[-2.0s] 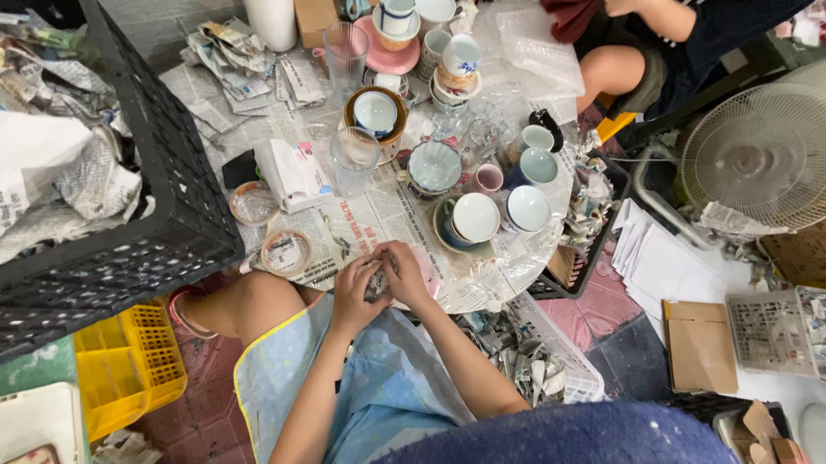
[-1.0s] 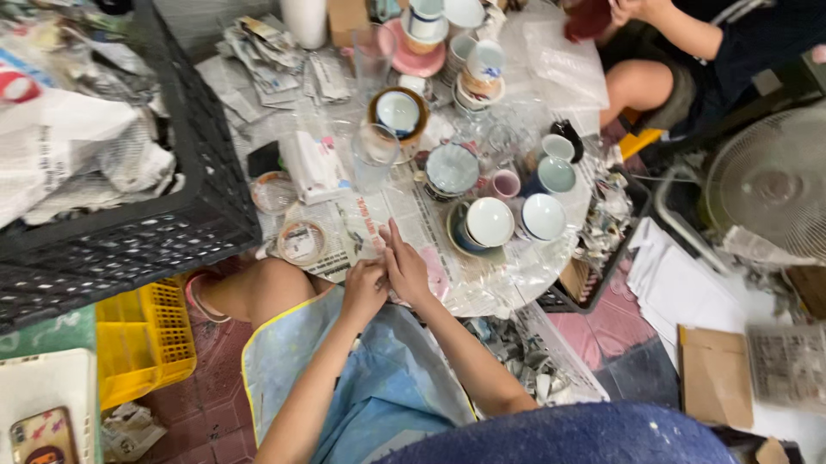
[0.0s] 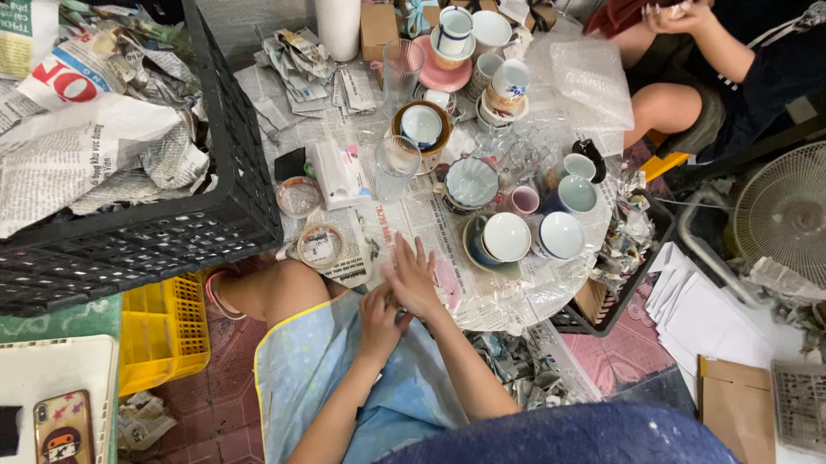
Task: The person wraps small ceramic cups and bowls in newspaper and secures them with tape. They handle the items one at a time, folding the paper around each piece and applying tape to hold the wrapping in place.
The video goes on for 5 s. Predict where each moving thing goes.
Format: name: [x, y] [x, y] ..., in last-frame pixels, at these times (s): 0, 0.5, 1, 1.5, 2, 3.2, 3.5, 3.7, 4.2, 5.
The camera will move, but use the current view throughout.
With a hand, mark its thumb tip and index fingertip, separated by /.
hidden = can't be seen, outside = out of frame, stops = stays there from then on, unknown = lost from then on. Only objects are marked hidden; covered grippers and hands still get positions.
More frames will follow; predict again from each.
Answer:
small cup wrapped in newspaper: [398, 307] [392, 292] [379, 266] [385, 262] [380, 264] [373, 269] [374, 268] [373, 270] [382, 268] [396, 273]
roll of clear tape: [320, 245] [320, 245] [322, 244] [348, 259] [340, 248] [338, 253] [336, 254] [338, 254] [320, 244] [325, 236]
left hand: [412, 311]/[401, 289] [412, 296]/[395, 269] [341, 266]/[337, 252] [362, 280]/[358, 263] [353, 258]/[338, 239] [355, 266]/[357, 257] [354, 265]/[355, 258] [356, 264]/[358, 259] [317, 239]/[324, 236] [414, 303]/[408, 279]
right hand: [382, 268]/[398, 233] [391, 259]/[377, 246] [373, 259]/[365, 250] [369, 254]/[370, 248] [373, 261]/[373, 260] [365, 264]/[366, 253] [362, 264]/[365, 257] [364, 265]/[365, 260] [380, 259]/[377, 254] [423, 229]/[428, 215]

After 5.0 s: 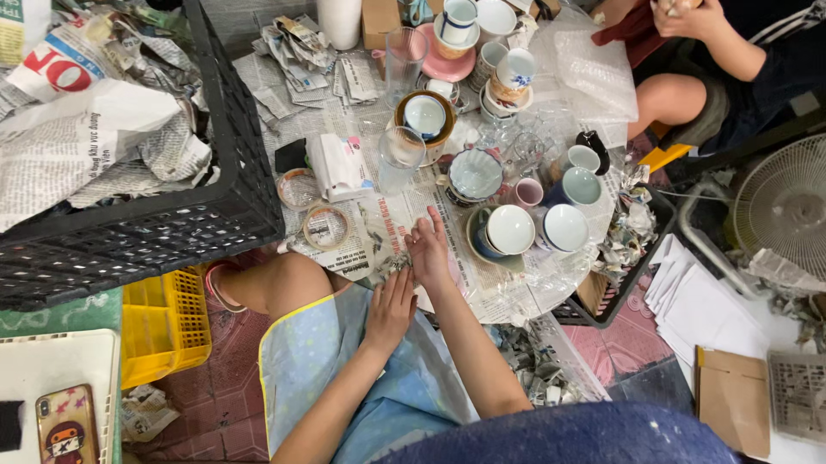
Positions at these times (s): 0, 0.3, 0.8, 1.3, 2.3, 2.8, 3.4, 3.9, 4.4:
left hand: [414, 296]/[408, 272] [418, 297]/[409, 274] [409, 289]/[408, 272] [411, 287]/[408, 271] [407, 294]/[405, 281] [385, 274]/[384, 269] [415, 272]/[387, 243] [408, 285]/[395, 259] [383, 273]/[373, 257]
right hand: [423, 222]/[428, 208] [424, 237]/[429, 217] [403, 257]/[412, 238] [403, 261]/[423, 237] [404, 272]/[384, 260] [413, 261]/[411, 252] [428, 261]/[438, 250] [413, 262]/[421, 248] [415, 264]/[410, 247]

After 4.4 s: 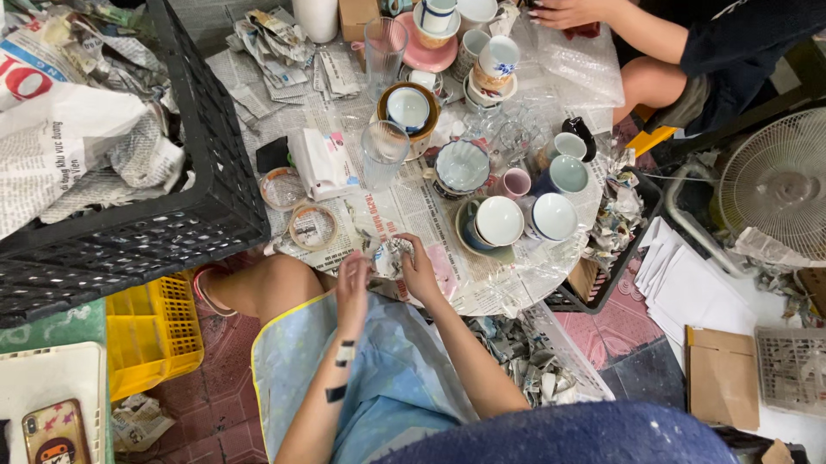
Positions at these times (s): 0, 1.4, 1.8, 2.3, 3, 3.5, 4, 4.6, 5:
small cup wrapped in newspaper: [388, 256] [406, 249] [534, 114] [558, 57] hidden hidden [526, 80] stops
tall clear drinking glass: [383, 153] [383, 153] [383, 153] [383, 153] [384, 143] [384, 170] [395, 226] [336, 235] [352, 239]
white tissue sheet: hidden hidden hidden hidden hidden hidden hidden [334, 162] [343, 139]
white and pink tissue pack: [323, 162] [323, 162] [323, 162] [323, 162] [323, 162] [323, 162] [323, 162] [323, 162] [341, 172]
left hand: [373, 269]/[363, 254] [380, 256]/[381, 250] [450, 183]/[449, 178] [497, 117]/[497, 108] [427, 126]/[425, 108] [329, 224]/[324, 212] [399, 261]/[373, 226] [363, 262]/[354, 247] [371, 264]/[356, 248]
right hand: [406, 258]/[400, 242] [396, 275]/[405, 248] [507, 145]/[551, 106] [536, 79]/[568, 54] [530, 77]/[561, 45] [385, 192]/[391, 184] [405, 229]/[411, 222] [333, 186]/[328, 175] [372, 148]/[369, 144]

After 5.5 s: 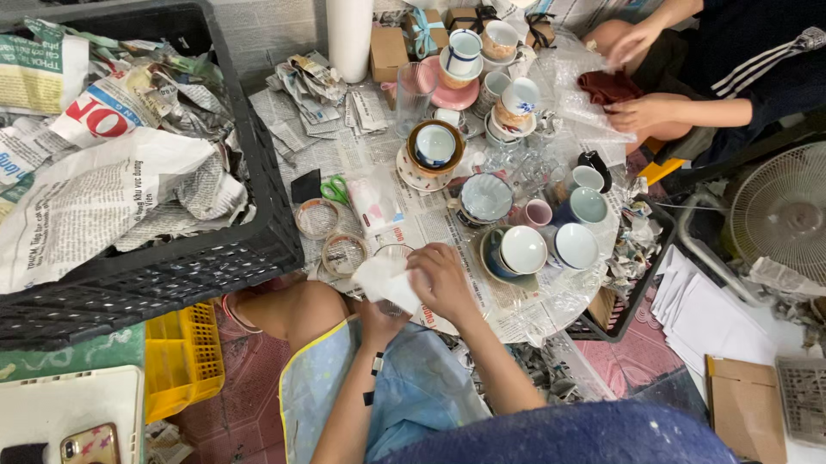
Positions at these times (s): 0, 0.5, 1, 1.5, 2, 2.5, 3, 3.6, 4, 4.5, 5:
tall clear drinking glass: [392, 273] [421, 307] [435, 314] [416, 283] [423, 294] [381, 263] [356, 266] [391, 278] [432, 276] [431, 264] [439, 267]
white tissue sheet: [386, 278] [432, 302] [422, 316] [478, 251] [438, 287] [367, 192] [354, 213] stops
left hand: [414, 306]/[400, 288] [427, 325]/[411, 288] [425, 332]/[420, 298] [422, 311]/[402, 282] [423, 317]/[405, 283] [401, 294]/[386, 280] [389, 289]/[375, 277] [413, 300]/[390, 281] [440, 287]/[418, 256] [438, 283]/[413, 251] [411, 293]/[409, 261]
right hand: [413, 277]/[412, 269] [436, 300]/[435, 300] [426, 330]/[411, 327] [483, 274]/[480, 259] [450, 285]/[447, 280] [396, 207]/[391, 192] [366, 233]/[361, 215] [446, 273]/[446, 256] [467, 306]/[469, 290] [437, 296]/[451, 272] [416, 284]/[431, 261]

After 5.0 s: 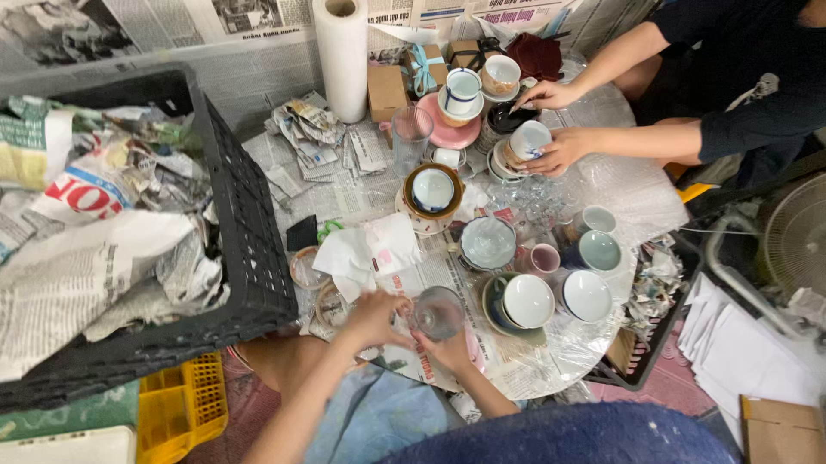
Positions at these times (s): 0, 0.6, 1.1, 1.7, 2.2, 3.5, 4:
newspaper piece with blue lettering: [279, 180] [288, 180] [338, 236] [383, 402] [391, 382] [353, 396] [372, 408]
left hand: [407, 344]/[405, 306] [330, 198]/[319, 182] [326, 241]/[323, 231] [358, 383]/[369, 356] [382, 397]/[353, 350] [321, 378]/[330, 372] [346, 392]/[340, 389]
right hand: [413, 332]/[429, 306] [420, 317]/[438, 294] [416, 327]/[433, 305] [396, 394]/[389, 373] [413, 367]/[412, 370] [385, 435]/[379, 428] [432, 376]/[424, 371]

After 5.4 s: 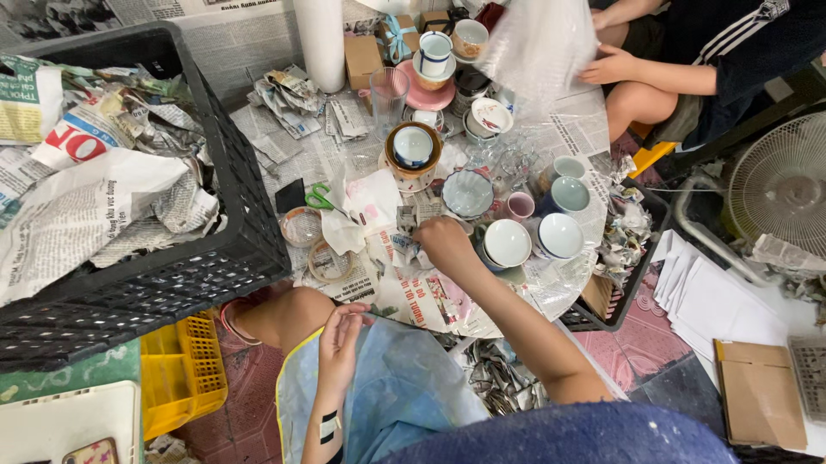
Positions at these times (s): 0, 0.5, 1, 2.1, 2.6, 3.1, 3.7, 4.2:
tall clear drinking glass: [421, 241] [421, 241] [418, 254] [416, 252] [391, 239] [392, 248] [390, 250] hidden
newspaper piece with blue lettering: [404, 242] [416, 242] [415, 250] [410, 253] [393, 245] [394, 262] [393, 261] hidden
crumpled newspaper piece: [287, 94] [287, 94] [287, 94] [287, 94] [287, 94] [287, 94] [326, 113] [386, 248]
left hand: [357, 317]/[363, 310] [365, 316]/[370, 309] [435, 276]/[406, 232] [431, 277]/[407, 240] [413, 261]/[384, 237] [409, 281]/[385, 240] [409, 279]/[378, 240] [396, 274]/[387, 254]
right hand: [427, 240]/[421, 241] [421, 261]/[418, 261] [419, 259]/[419, 256] [426, 268]/[418, 264] [402, 191]/[392, 188] [343, 149]/[331, 142] [342, 122]/[348, 113] [409, 256]/[402, 244]

